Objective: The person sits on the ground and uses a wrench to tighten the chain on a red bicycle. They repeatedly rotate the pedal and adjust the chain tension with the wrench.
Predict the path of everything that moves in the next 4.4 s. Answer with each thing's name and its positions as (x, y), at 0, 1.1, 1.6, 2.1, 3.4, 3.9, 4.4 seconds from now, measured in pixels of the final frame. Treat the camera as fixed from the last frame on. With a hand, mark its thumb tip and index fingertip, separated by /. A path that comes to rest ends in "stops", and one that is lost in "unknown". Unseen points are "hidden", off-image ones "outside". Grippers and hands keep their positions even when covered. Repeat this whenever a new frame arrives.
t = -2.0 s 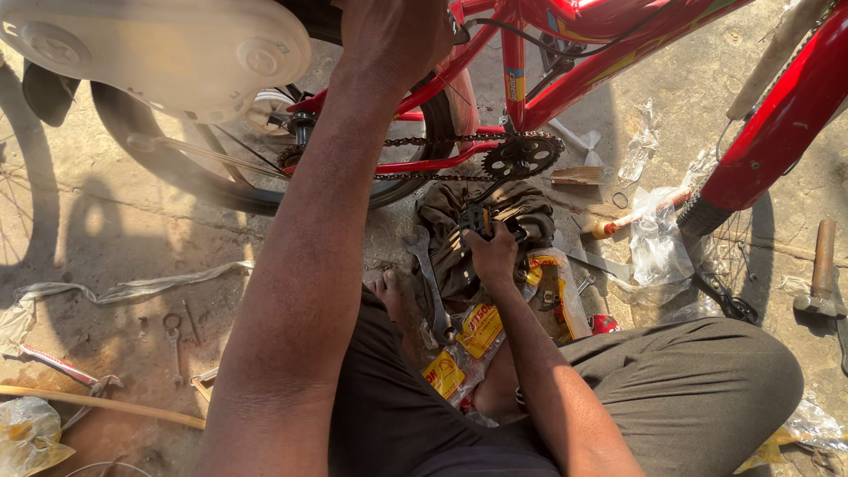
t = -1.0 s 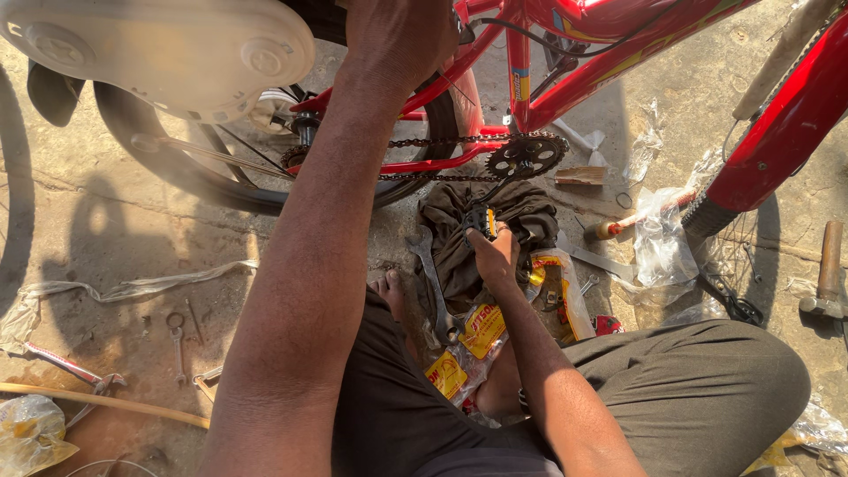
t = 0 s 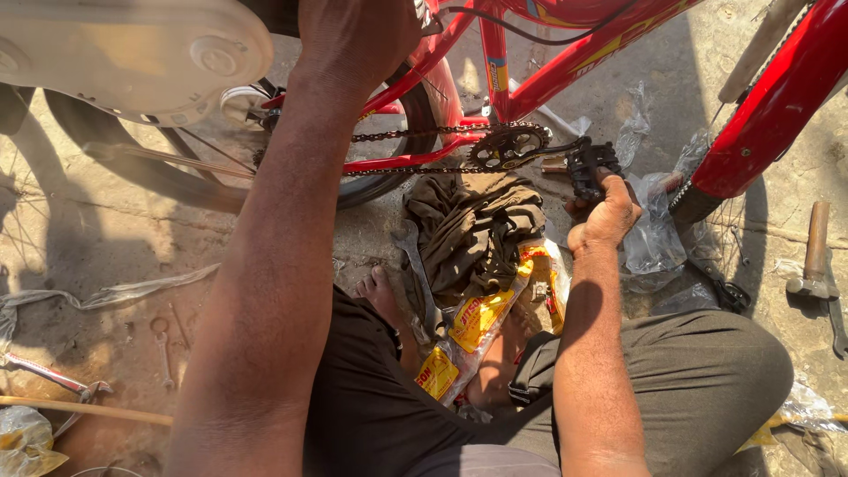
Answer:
left hand: (394, 3)/(392, 7) outside outside outside outside unknown
right hand: (608, 178)/(599, 173) (579, 177)/(579, 183) (532, 196)/(536, 191) (630, 169)/(581, 176) (479, 209)/(481, 210) (472, 206)/(479, 213) (439, 179)/(443, 207)

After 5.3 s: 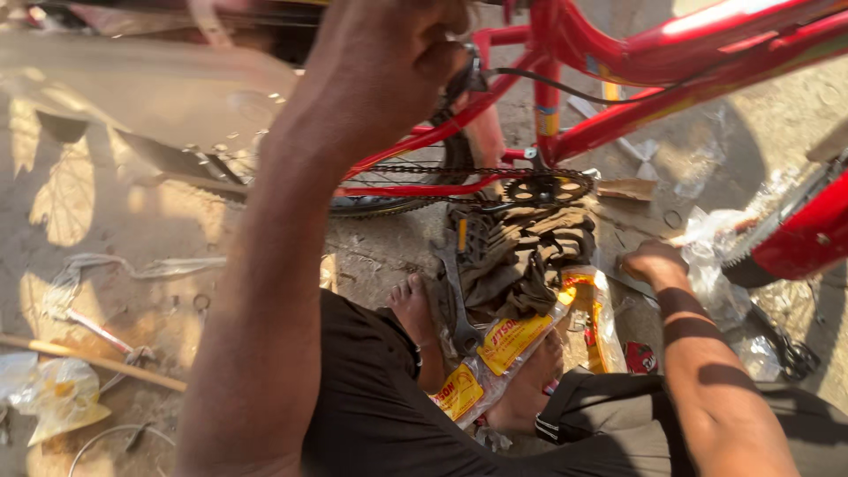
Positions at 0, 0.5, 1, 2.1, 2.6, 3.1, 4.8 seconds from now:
red bicycle: (546, 119) (516, 121) (472, 126) (471, 135) (444, 149) (449, 152) hidden
small oil bottle with red nozzle: (545, 238) (434, 201) (314, 156) (329, 154) hidden hidden (436, 191)
left hand: (456, 48)/(452, 25) (461, 50)/(455, 14) outside outside outside (363, 43)/(326, 2) unknown
right hand: (625, 256)/(639, 261) (431, 236)/(445, 160) (314, 179)/(330, 125) (330, 167)/(354, 123) (299, 157)/(303, 123) (308, 151)/(322, 124) (451, 201)/(470, 160)

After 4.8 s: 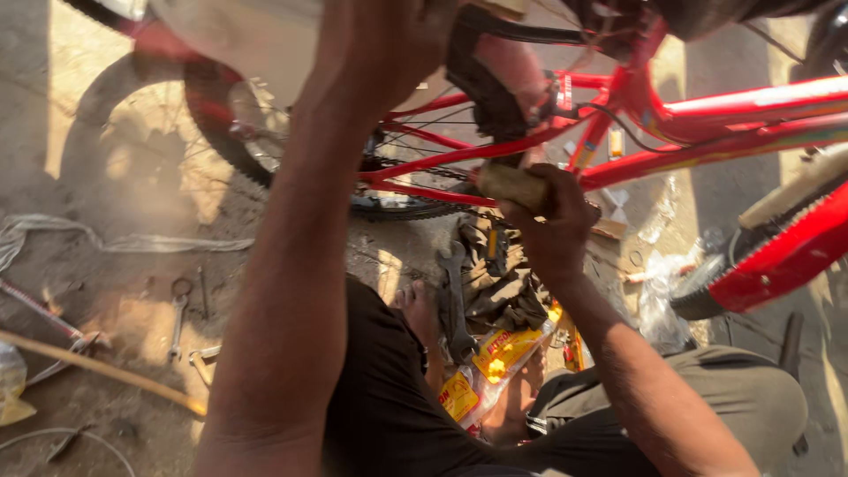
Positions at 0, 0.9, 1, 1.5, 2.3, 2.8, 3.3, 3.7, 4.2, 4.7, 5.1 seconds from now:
red bicycle: hidden (576, 168) (568, 167) (564, 169) (544, 185) (533, 201) (541, 191) (564, 179) (574, 172) stops
small oil bottle with red nozzle: (514, 187) (610, 237) (607, 234) (596, 229) hidden hidden hidden hidden hidden hidden hidden
right hand: (507, 201)/(534, 168) (606, 249)/(627, 225) (603, 249)/(624, 224) (583, 237)/(608, 214) (607, 204)/(603, 210) (604, 201)/(601, 198) (607, 195)/(610, 195) (621, 186)/(618, 185) (638, 175)/(631, 174) (648, 176)/(649, 179) (648, 187)/(645, 183)

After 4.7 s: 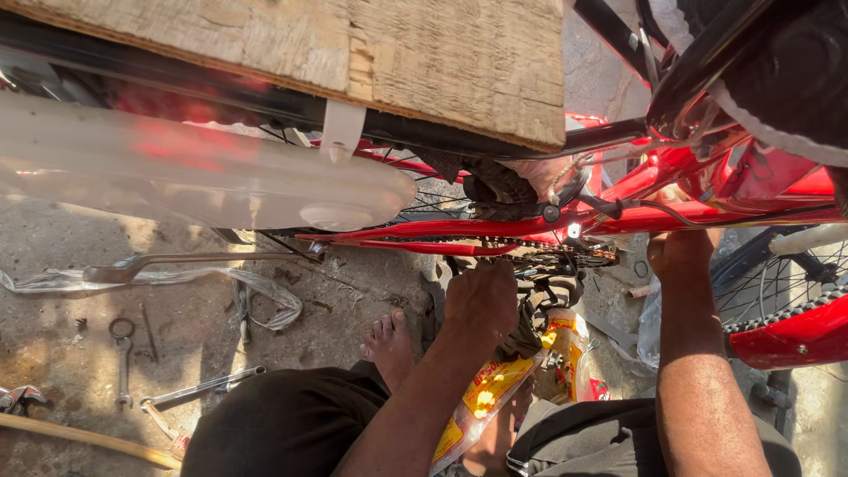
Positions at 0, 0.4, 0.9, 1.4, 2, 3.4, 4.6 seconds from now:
red bicycle: (603, 205) (597, 204) (576, 199) (554, 188) (559, 187) (544, 169) (599, 201)
small oil bottle with red nozzle: hidden hidden (685, 223) (778, 260) (804, 264) (811, 287) outside
left hand: (502, 297)/(501, 282) (500, 293)/(499, 281) (501, 295)/(489, 278) (490, 292)/(474, 269) (495, 293)/(477, 266) (496, 295)/(471, 283) (674, 337)/(644, 324)
right hand: (674, 201)/(674, 201) (669, 206)/(665, 198) (647, 217)/(646, 206) (701, 225)/(726, 215) (701, 219)/(732, 210) (757, 262)/(742, 251) (741, 286)/(763, 261)

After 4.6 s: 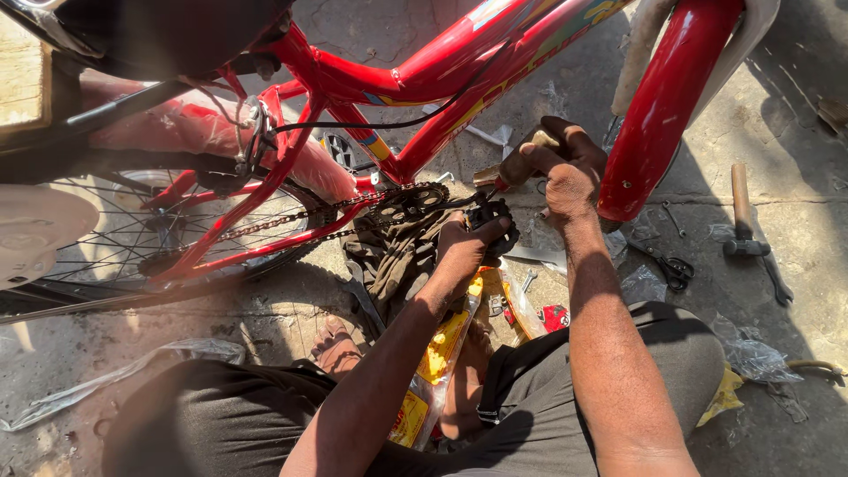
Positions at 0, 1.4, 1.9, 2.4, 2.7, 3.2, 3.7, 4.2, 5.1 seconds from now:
red bicycle: (378, 146) (381, 149) (348, 140) (371, 143) (373, 142) (361, 144) (351, 152) stops
small oil bottle with red nozzle: (525, 159) (547, 214) (534, 220) (545, 230) (548, 219) (528, 224) stops
flat silver wrench: (537, 256) (537, 256) (537, 256) (537, 256) (537, 256) (537, 256) (537, 256) (490, 261) (467, 314)
left hand: (507, 223)/(491, 226) (383, 189)/(376, 175) (372, 166)/(372, 159) (426, 194)/(423, 185) (395, 185)/(395, 177) (366, 166)/(367, 160) (358, 168)/(353, 156) (351, 165)/(348, 147) (318, 122)/(284, 104)
right hand: (525, 150)/(542, 121) (534, 215)/(555, 205) (530, 225)/(549, 215) (534, 231)/(551, 228) (535, 220)/(551, 210) (530, 237)/(540, 236) (511, 262)/(518, 259) (500, 258)/(509, 251) (498, 244)/(492, 247)

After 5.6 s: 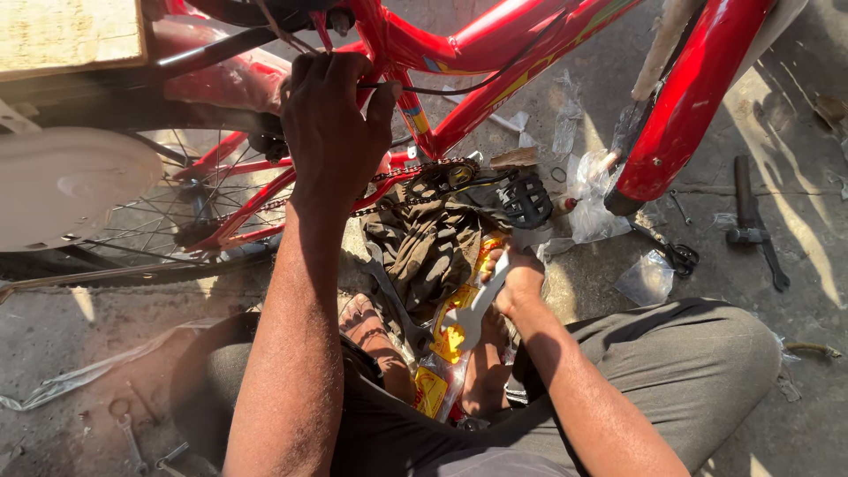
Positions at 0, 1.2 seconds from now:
flat silver wrench: (488, 294) (488, 258)
right hand: (513, 240)/(503, 244) (500, 257)/(494, 259)

